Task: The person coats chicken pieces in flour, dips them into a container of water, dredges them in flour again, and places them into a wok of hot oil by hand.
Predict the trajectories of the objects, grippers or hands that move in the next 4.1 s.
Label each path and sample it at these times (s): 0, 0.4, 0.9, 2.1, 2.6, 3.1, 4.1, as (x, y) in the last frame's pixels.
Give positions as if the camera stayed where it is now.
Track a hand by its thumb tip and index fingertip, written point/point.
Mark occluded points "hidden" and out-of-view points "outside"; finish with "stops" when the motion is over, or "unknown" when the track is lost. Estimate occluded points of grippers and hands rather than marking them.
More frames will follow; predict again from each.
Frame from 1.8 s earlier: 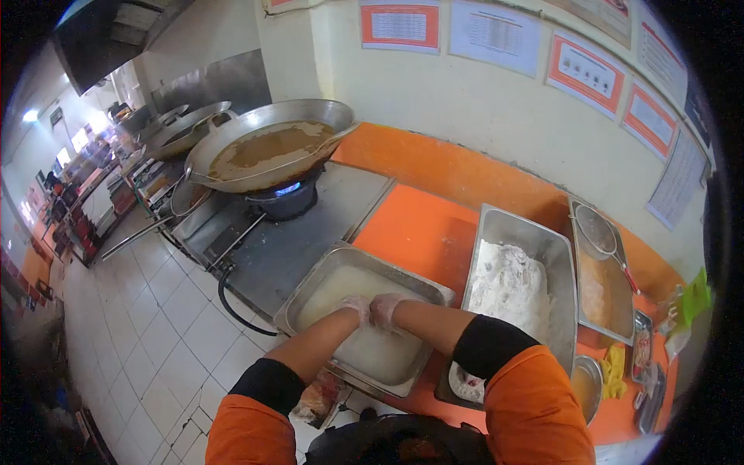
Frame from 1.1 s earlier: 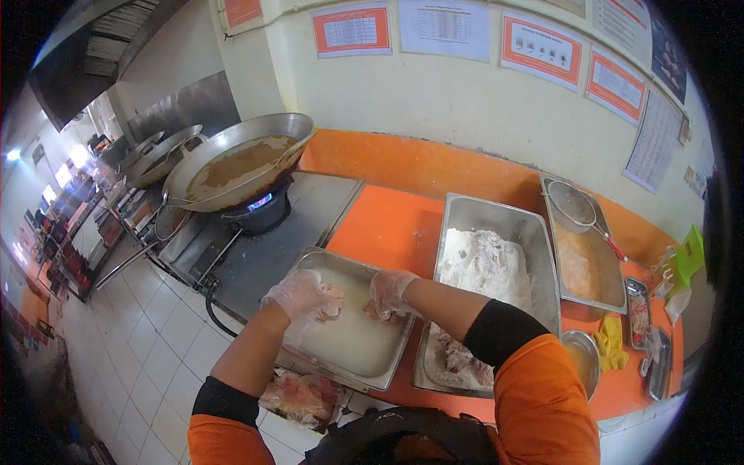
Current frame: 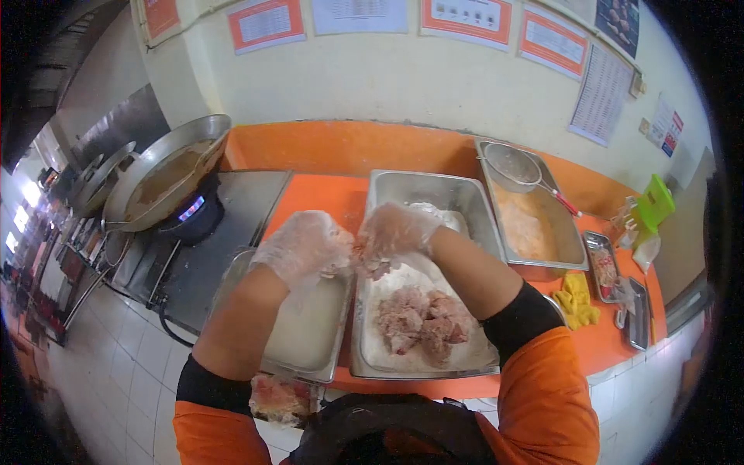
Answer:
chicken piece: (342, 253) (405, 316) hidden hidden hidden hidden hidden
chicken piece: (372, 262) (435, 298) hidden hidden hidden hidden hidden
chicken piece: hidden hidden (419, 219) (370, 217) (274, 314) (273, 317) (412, 278)
chicken piece: hidden hidden (439, 227) (412, 224) (296, 301) (303, 306) (436, 287)
left hand: (348, 246)/(330, 247) (421, 270)/(408, 265) (426, 218)/(417, 212) (356, 207)/(349, 210) (266, 319)/(257, 317) (269, 319)/(256, 314) (423, 250)/(408, 244)
right hand: (375, 258)/(374, 255) (435, 280)/(441, 276) (450, 219)/(452, 221) (419, 210)/(424, 211) (293, 302)/(300, 300) (301, 298)/(304, 296) (446, 282)/(447, 280)

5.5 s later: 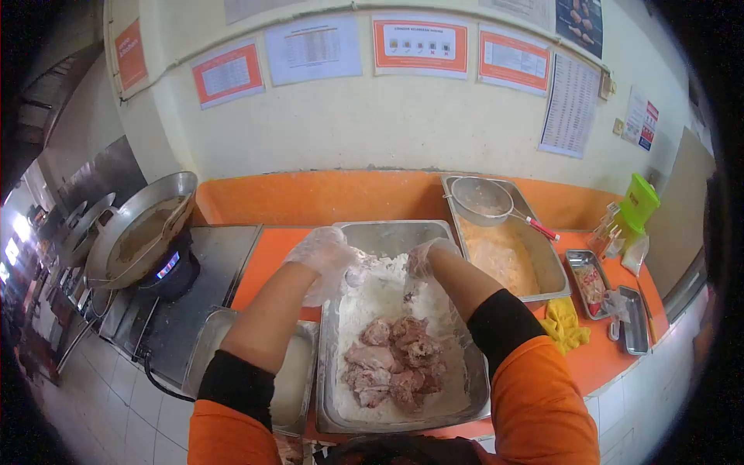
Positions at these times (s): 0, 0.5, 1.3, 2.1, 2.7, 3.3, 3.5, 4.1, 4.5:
chicken piece: (355, 267) (264, 322) (227, 361) (247, 389) (210, 356) (377, 343) hidden hidden hidden
chicken piece: (412, 282) (392, 279) (356, 276) (265, 379) (247, 348) (415, 345) hidden hidden hidden
left hand: (352, 253)/(340, 253) (274, 320)/(266, 334) (233, 353)/(214, 356) (249, 395)/(251, 392) (222, 356)/(219, 356) (380, 319)/(349, 292) (391, 288)/(362, 266) (372, 285)/(377, 287) (429, 334)/(422, 337)
right hand: (419, 277)/(418, 272) (403, 287)/(410, 286) (357, 253)/(358, 250) (275, 379)/(276, 376) (268, 342)/(260, 332) (419, 312)/(421, 305) (401, 315)/(393, 306) (406, 330)/(400, 319) (446, 294)/(437, 275)

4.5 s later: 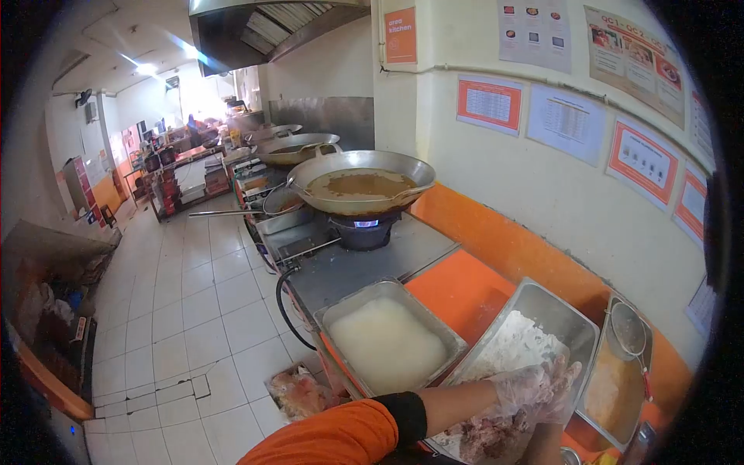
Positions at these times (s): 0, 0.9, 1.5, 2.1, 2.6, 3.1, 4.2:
pile of chicken pieces: (494, 434) (480, 416) (485, 414) (490, 405) (491, 410) (500, 402) (504, 395)
left hand: (549, 396)/(541, 397) (496, 377)/(496, 366) (475, 395)/(483, 383) (461, 450)/(459, 443) (498, 381)/(496, 370) (477, 409)/(475, 403) (476, 410)/(476, 402)
right hand: (564, 385)/(568, 367) (510, 371)/(509, 370) (516, 417)/(514, 412) (476, 435)/(478, 433) (514, 432)/(513, 434) (487, 427)/(488, 428) (493, 433)/(501, 422)

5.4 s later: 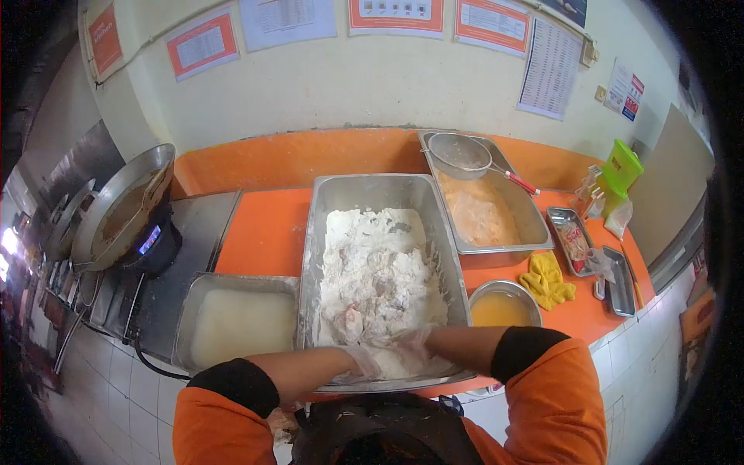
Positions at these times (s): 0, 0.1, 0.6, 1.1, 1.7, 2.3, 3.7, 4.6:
pile of chicken pieces: (374, 305) (372, 308) (374, 297) (383, 287) (376, 295) (377, 287) (373, 301) (372, 319)
left hand: (372, 375)/(365, 371) (366, 369)/(363, 365) (354, 280)/(348, 280) (373, 288)/(371, 293) (358, 337)/(353, 332) (368, 310)/(355, 313) (356, 316)/(353, 310) (345, 318)/(341, 315)
right hand: (389, 350)/(386, 351) (382, 355)/(379, 358) (391, 277)/(391, 277) (395, 273)/(388, 278) (398, 310)/(395, 307) (396, 285)/(396, 279) (384, 316)/(385, 310) (371, 297)/(361, 293)

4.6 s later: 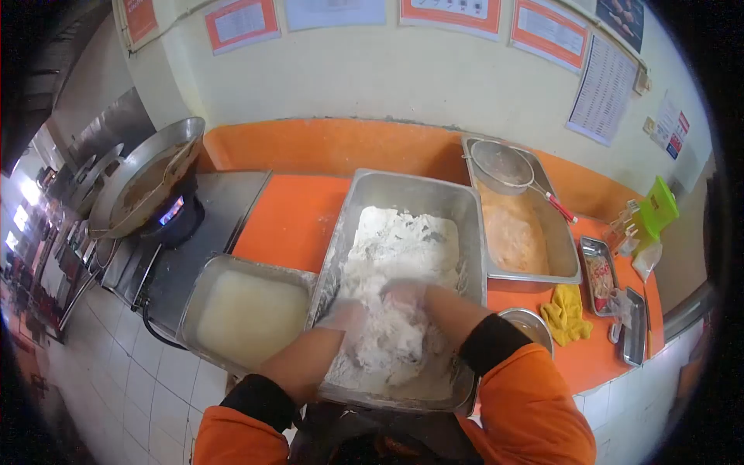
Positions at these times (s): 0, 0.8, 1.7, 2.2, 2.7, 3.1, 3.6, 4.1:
pile of chicken pieces: (386, 328) (413, 317) (384, 322) (399, 307) (400, 300) (393, 299) (385, 293) (387, 303)
left hand: (358, 322)/(355, 318) (380, 332)/(376, 329) (365, 306)/(353, 306) (370, 356)/(365, 347) (366, 324)/(360, 316) unknown
right hand: (389, 305)/(380, 298) (424, 275)/(418, 267) (377, 333)/(375, 326) (410, 348)/(410, 343) (432, 292)/(428, 283) (428, 289)/(426, 284) (415, 291)/(410, 284) (402, 347)/(398, 338)

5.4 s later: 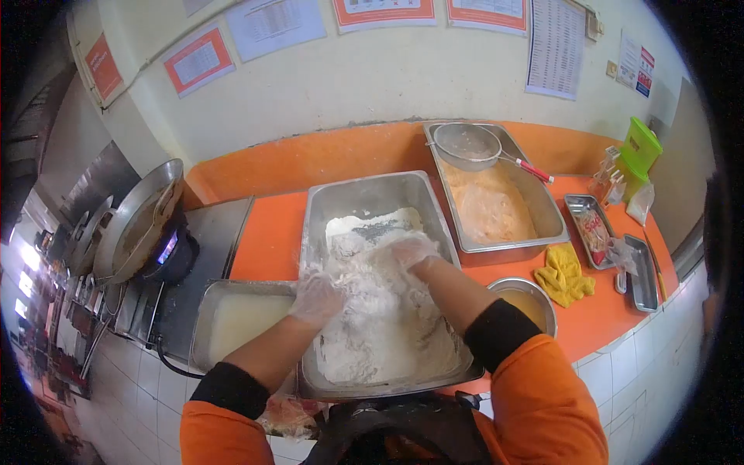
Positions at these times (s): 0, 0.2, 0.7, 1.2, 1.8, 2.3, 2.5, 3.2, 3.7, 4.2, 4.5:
pile of chicken pieces: (366, 291) (369, 288) (378, 297) (374, 310) (372, 293) (383, 290) (382, 276) (375, 296) (384, 294) (367, 305) (363, 311)
left hand: (348, 289)/(342, 285) (364, 276)/(357, 274) (339, 311)/(336, 305) (362, 331)/(360, 322) (357, 352)/(350, 346) (364, 340)/(359, 332) (357, 324)/(355, 313) (357, 318)/(350, 314) (353, 291)/(350, 289) (346, 315)/(341, 313) (371, 361)/(371, 360)
right hand: (391, 256)/(392, 257) (389, 270)/(386, 268) (400, 269)/(399, 268) (387, 320)/(388, 321) (367, 264)/(363, 257) (399, 272)/(397, 267) (366, 238)/(370, 237) (378, 271)/(378, 267) (382, 336)/(372, 329) (363, 277)/(361, 271) (342, 283)/(343, 277)

